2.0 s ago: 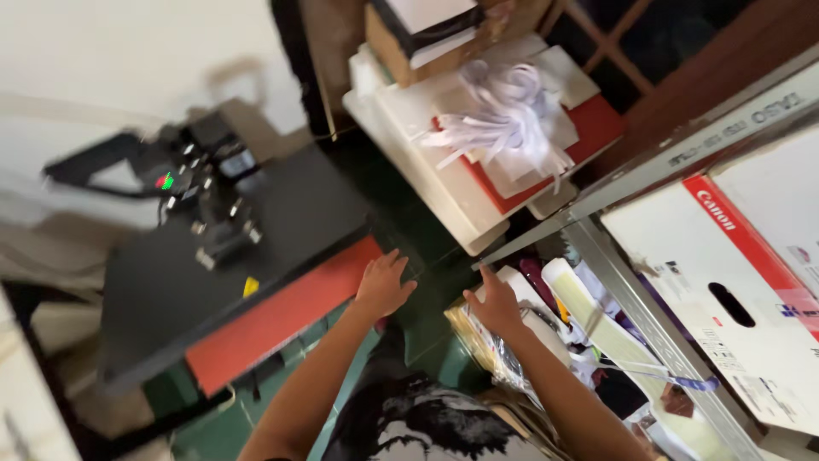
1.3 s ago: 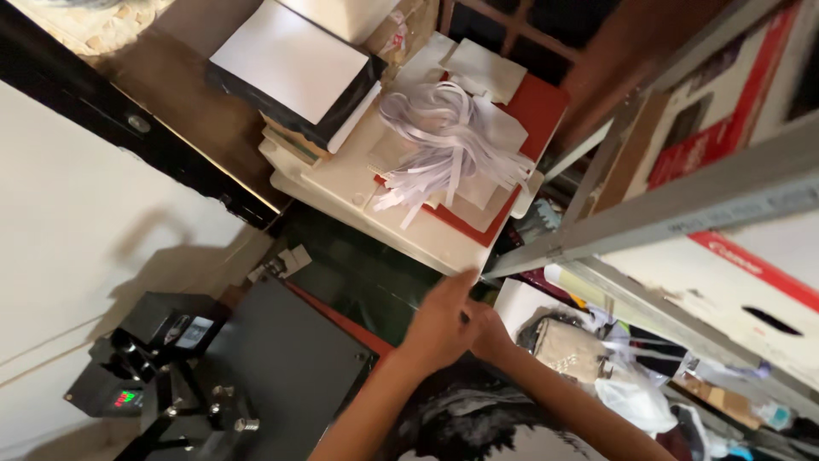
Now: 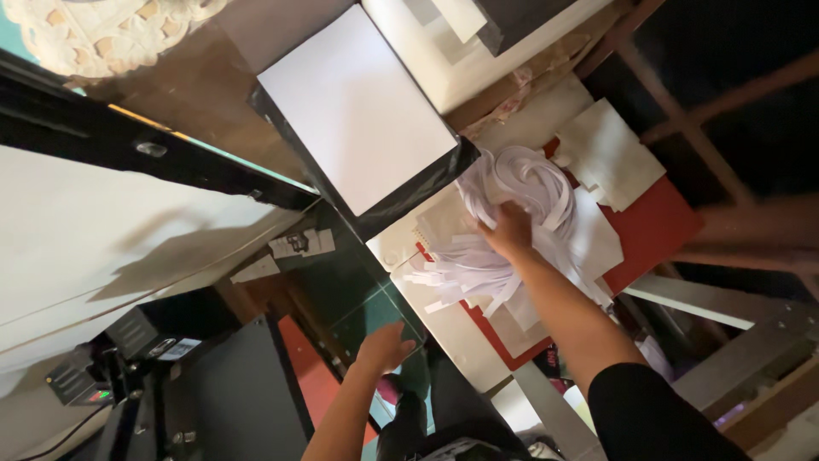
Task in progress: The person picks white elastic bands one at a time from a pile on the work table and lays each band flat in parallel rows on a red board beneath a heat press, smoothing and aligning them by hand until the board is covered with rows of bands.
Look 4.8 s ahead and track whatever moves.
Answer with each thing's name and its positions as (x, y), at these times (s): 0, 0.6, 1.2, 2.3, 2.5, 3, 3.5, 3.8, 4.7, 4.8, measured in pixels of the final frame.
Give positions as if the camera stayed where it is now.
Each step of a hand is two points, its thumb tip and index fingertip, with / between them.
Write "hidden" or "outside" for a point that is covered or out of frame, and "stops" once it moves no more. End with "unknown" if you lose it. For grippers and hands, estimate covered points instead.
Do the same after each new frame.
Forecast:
bundle of white elastic bands: (512, 192) (512, 195) (504, 188) outside outside outside outside outside outside outside
left hand: (413, 345)/(400, 324) (430, 334)/(420, 316) (439, 330)/(427, 309) outside outside outside outside outside outside outside
right hand: (480, 213)/(495, 200) (506, 193)/(525, 173) (484, 200)/(489, 193) outside outside outside outside outside outside outside

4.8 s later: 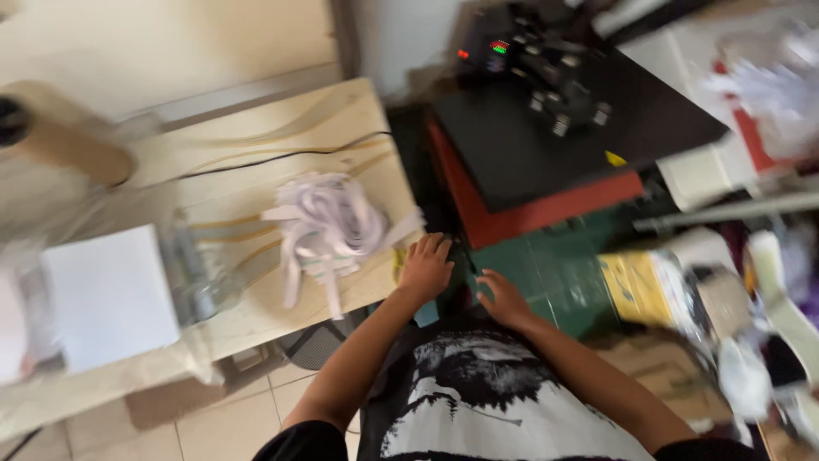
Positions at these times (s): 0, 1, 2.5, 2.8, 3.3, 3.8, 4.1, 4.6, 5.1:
red board: (537, 209) (537, 209) (549, 240) (555, 251) (559, 237) stops
white elastic band: hidden hidden hidden hidden hidden hidden hidden (338, 304) (257, 237)
left hand: (452, 267)/(449, 240) (579, 275)/(565, 260) (579, 312)/(575, 308) (588, 324)/(582, 315) (561, 359)/(549, 344) (508, 407)/(495, 400) (446, 401)/(431, 389) (349, 266)/(331, 258) (250, 269)/(247, 260)
right hand: (468, 290)/(470, 271) (612, 262)/(602, 245) (599, 323)/(576, 310) (600, 336)/(579, 318) (609, 303)/(592, 287) (555, 327)/(539, 308) (504, 343)/(489, 324) (399, 267)/(382, 252) (275, 210)/(250, 217)

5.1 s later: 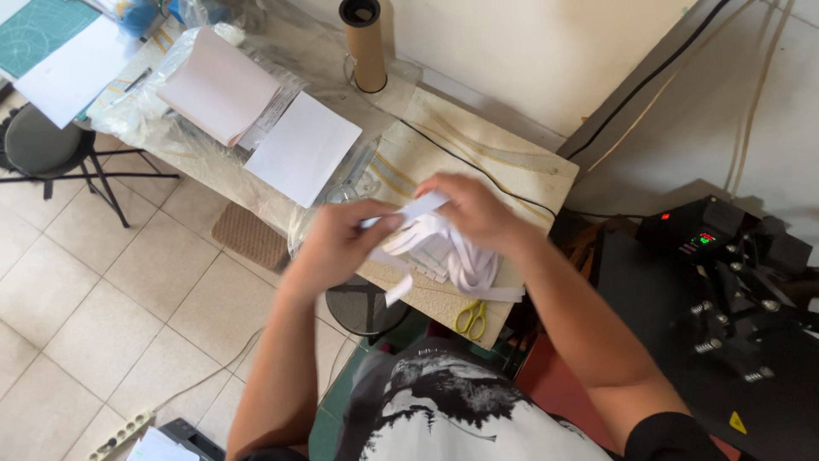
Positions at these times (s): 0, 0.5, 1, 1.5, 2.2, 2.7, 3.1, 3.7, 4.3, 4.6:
white elastic band: (412, 211) (415, 242) (433, 334) outside outside outside outside outside stops
left hand: (394, 226)/(396, 219) (223, 259)/(228, 262) (253, 255)/(265, 239) outside (535, 413)/(530, 408) (511, 423)/(498, 416) (502, 419)/(494, 417) (492, 421)/(481, 422) stops
right hand: (435, 205)/(418, 195) (589, 203)/(587, 209) (643, 430)/(639, 435) outside outside outside outside outside outside outside

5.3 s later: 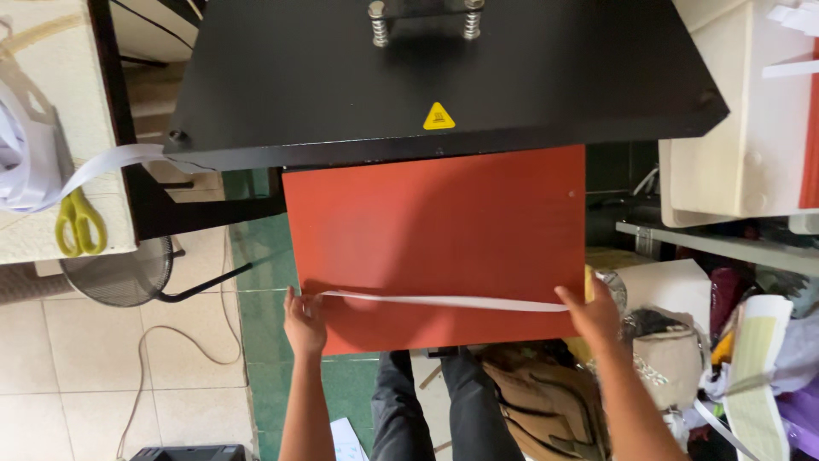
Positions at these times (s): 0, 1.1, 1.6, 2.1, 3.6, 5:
red board: (439, 248) (439, 248) (439, 248) (439, 248) (437, 283) (428, 244)
white elastic band: (442, 301) (447, 171) (448, 172) (447, 184) hidden hidden
left hand: (319, 288)/(311, 293) (310, 172)/(308, 178) (306, 172)/(306, 179) (297, 187)/(299, 191) (294, 341)/(298, 322) (319, 315)/(294, 297)
right hand: (554, 281)/(588, 266) (585, 144)/(582, 150) (584, 146)/(584, 142) (604, 143)/(612, 129) (586, 362)/(576, 350) (567, 315)/(585, 311)

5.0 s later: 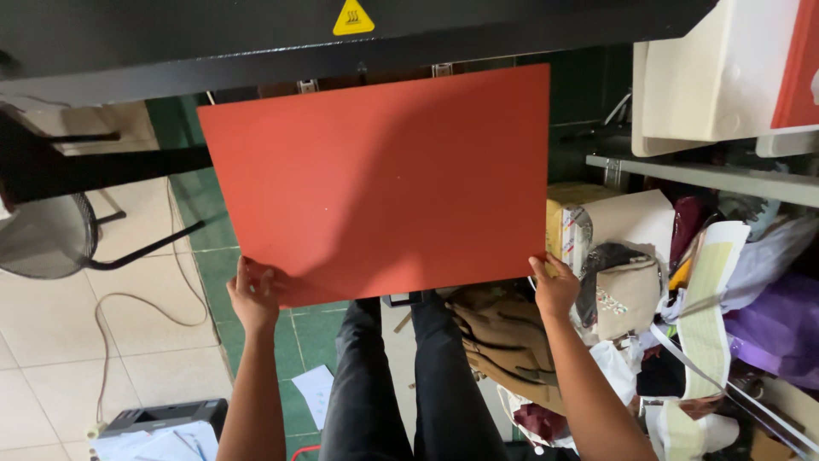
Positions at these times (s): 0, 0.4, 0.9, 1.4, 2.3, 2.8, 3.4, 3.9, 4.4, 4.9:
white elastic band: hidden (533, 286) hidden hidden (528, 290) (479, 256) (427, 102) (417, 102) (411, 102) (392, 104)
left hand: (271, 270)/(241, 253) (272, 269)/(244, 252) (275, 274)/(248, 257) (275, 271)/(247, 252) (276, 268)/(246, 251) (445, 278)/(462, 269) (258, 112)/(265, 122) (243, 113)/(239, 116) (235, 117)/(232, 124) (333, 149)/(296, 113)
right hand: (531, 252)/(548, 246) (532, 253)/(546, 245) (533, 255)/(547, 248) (534, 256)/(548, 248) (530, 251)/(546, 243) (524, 247)/(513, 254) (599, 75)/(606, 81) (590, 76)/(606, 86) (592, 70)/(609, 75) (410, 135)/(430, 84)

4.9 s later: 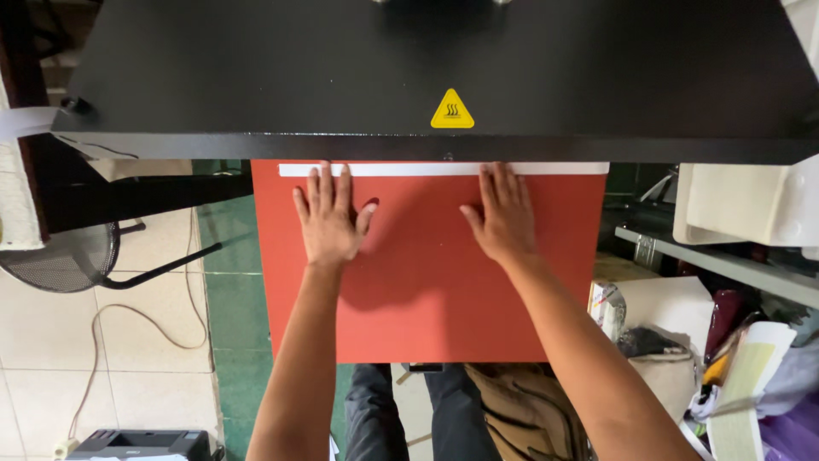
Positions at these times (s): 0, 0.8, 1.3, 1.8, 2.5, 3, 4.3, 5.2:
white elastic band: hidden hidden hidden hidden hidden hidden (518, 429) (442, 221)
white elastic band: hidden hidden hidden hidden hidden hidden (490, 449) (463, 307)
left hand: (374, 203)/(343, 164) (342, 212)/(286, 163) (80, 261)/(64, 241) outside unknown
right hand: (456, 201)/(484, 154) (506, 221)/(561, 168) (293, 317)/(310, 264) (53, 376)/(76, 312) outside outside/(22, 204) outside (511, 217)/(511, 214)

